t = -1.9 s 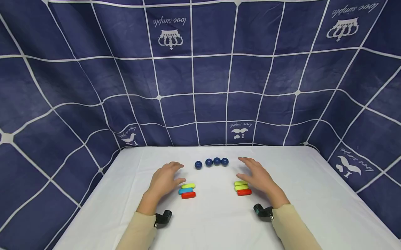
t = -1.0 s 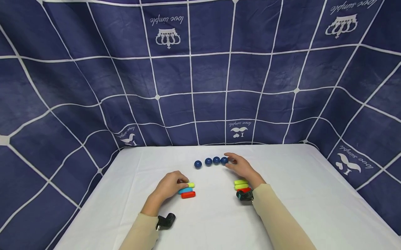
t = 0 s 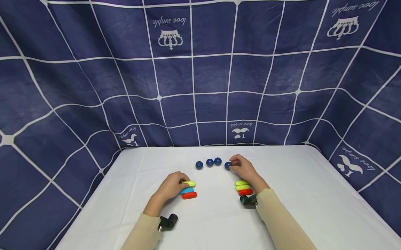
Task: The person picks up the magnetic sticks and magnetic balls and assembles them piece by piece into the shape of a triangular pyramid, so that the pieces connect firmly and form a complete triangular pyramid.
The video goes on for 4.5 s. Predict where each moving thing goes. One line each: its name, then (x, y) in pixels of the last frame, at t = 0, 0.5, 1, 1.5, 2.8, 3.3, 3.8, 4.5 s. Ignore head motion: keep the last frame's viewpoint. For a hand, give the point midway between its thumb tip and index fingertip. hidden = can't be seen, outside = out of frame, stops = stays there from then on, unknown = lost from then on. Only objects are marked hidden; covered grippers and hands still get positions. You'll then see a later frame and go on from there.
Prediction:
yellow magnetic stick: (189, 183) (191, 180) (200, 177) (207, 174) (210, 177) stops
dark blue magnetic ball: (228, 165) (226, 170) (225, 171) (223, 174) (219, 176) (219, 175) stops
left hand: (186, 187) (189, 183) (196, 180) (202, 176) (204, 179) stops
right hand: (228, 166) (225, 170) (222, 173) (221, 175) (217, 177) (221, 177) (236, 181) (237, 182)

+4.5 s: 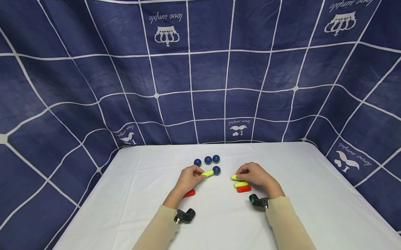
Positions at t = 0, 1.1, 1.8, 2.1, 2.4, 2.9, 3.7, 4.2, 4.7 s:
yellow magnetic stick: (207, 174) (208, 174) (208, 174) (208, 174) (209, 175) (209, 182) (208, 186) (210, 185) (211, 184)
dark blue magnetic ball: (216, 170) (216, 169) (215, 169) (215, 169) (214, 170) (211, 172) (206, 175) stops
yellow magnetic stick: (237, 177) (225, 173) (223, 172) (223, 172) (224, 172) (222, 172) (216, 174) stops
right hand: (235, 179) (223, 174) (220, 173) (220, 173) (220, 174) (219, 174) (214, 176) (216, 174) (218, 160)

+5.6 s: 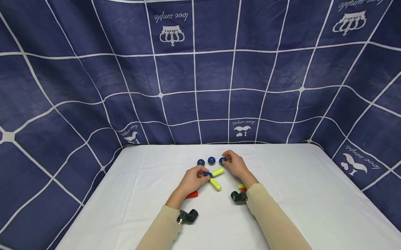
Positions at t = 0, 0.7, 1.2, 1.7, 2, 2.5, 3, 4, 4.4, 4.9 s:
dark blue magnetic ball: (223, 161) (226, 166) stops
right hand: (221, 160) (223, 167) (223, 169) (224, 170) (224, 170) (222, 168) (217, 161) (210, 161) (211, 160) (215, 156)

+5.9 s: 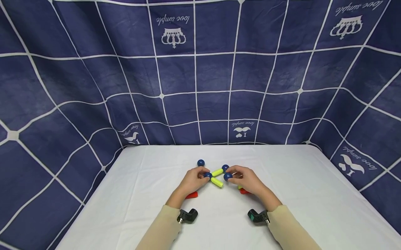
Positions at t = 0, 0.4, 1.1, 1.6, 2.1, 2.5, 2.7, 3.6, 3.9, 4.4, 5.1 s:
dark blue magnetic ball: (228, 177) (228, 184) (228, 185) (229, 182) (230, 181) (229, 185) stops
yellow magnetic stick: (241, 187) (241, 187) (241, 187) (241, 187) (241, 187) (241, 187) (241, 187) (241, 175) (237, 171) (228, 172) (228, 173)
right hand: (225, 178) (225, 186) (225, 188) (226, 184) (227, 183) (231, 182) (238, 184) (238, 176) (234, 171) (227, 171) (228, 173)

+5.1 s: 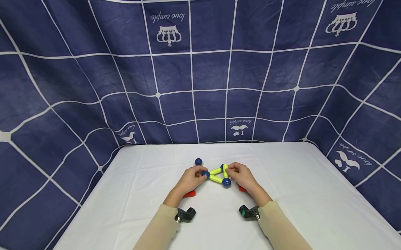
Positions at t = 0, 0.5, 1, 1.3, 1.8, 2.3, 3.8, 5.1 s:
red magnetic stick: (242, 189) (242, 189) (242, 189) (242, 189) (242, 189) (242, 189) (248, 189) (233, 167)
right hand: (225, 171) (224, 173) (225, 176) (224, 176) (226, 172) (230, 171) (240, 189) (231, 164)

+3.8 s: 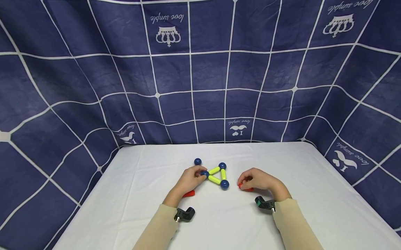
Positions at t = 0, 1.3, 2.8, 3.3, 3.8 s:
dark blue magnetic ball: (222, 166) (226, 171) (226, 173) stops
dark blue magnetic ball: (224, 185) (222, 189) (221, 191) (219, 192) (215, 189)
red magnetic stick: (246, 187) (232, 166) (227, 165) stops
left hand: (204, 175) (205, 175) (205, 176) (203, 173) (198, 167)
right hand: (239, 189) (230, 164) (225, 168) (224, 173) (226, 174)

